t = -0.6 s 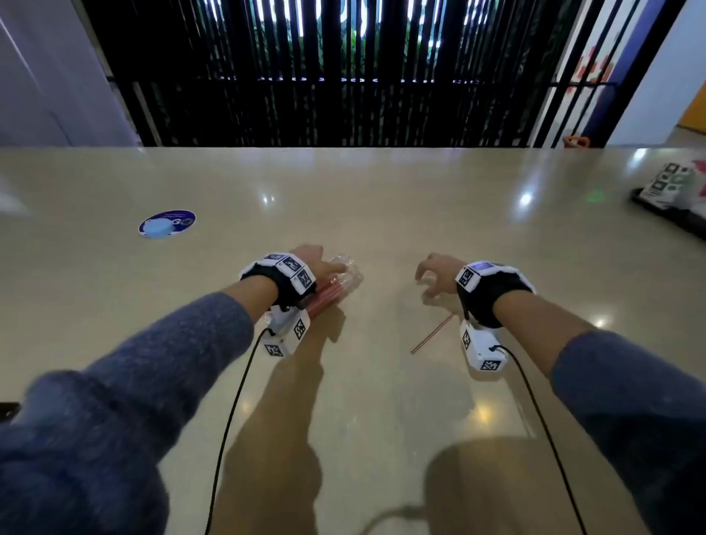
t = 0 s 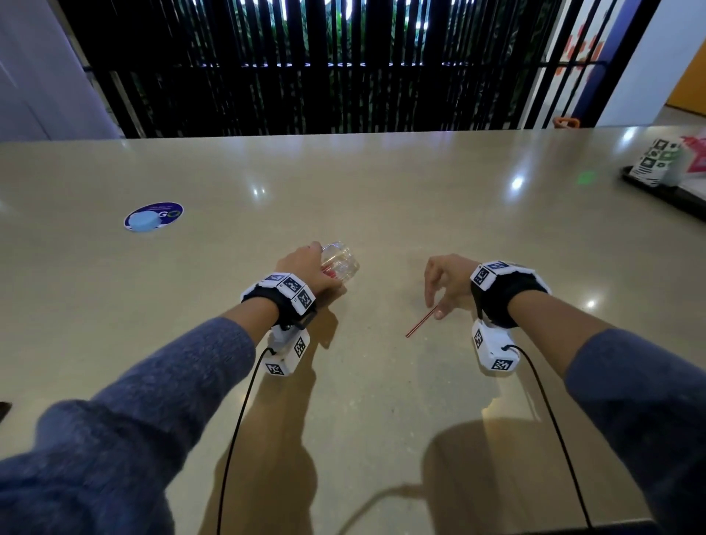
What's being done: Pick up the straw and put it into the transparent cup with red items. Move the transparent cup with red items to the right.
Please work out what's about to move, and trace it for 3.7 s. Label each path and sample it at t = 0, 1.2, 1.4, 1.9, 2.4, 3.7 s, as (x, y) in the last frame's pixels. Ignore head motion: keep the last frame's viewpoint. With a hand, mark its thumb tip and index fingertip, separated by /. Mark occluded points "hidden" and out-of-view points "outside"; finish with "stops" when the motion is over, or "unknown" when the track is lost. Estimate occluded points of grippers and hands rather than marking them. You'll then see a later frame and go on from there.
red straw: (426, 318) (416, 187) (384, 182) hidden hidden hidden
transparent cup with red straws: (330, 268) (337, 234) (340, 232) (333, 227) (377, 194) (474, 227)
left hand: (343, 284)/(321, 261) (362, 247)/(336, 217) (364, 246)/(339, 216) (356, 238)/(330, 211) (399, 189)/(362, 161) (296, 294)/(300, 266)
right hand: (435, 323)/(428, 306) (419, 185)/(430, 176) (389, 178)/(400, 169) (360, 189)/(372, 185) (363, 239)/(379, 199) (444, 237)/(475, 215)

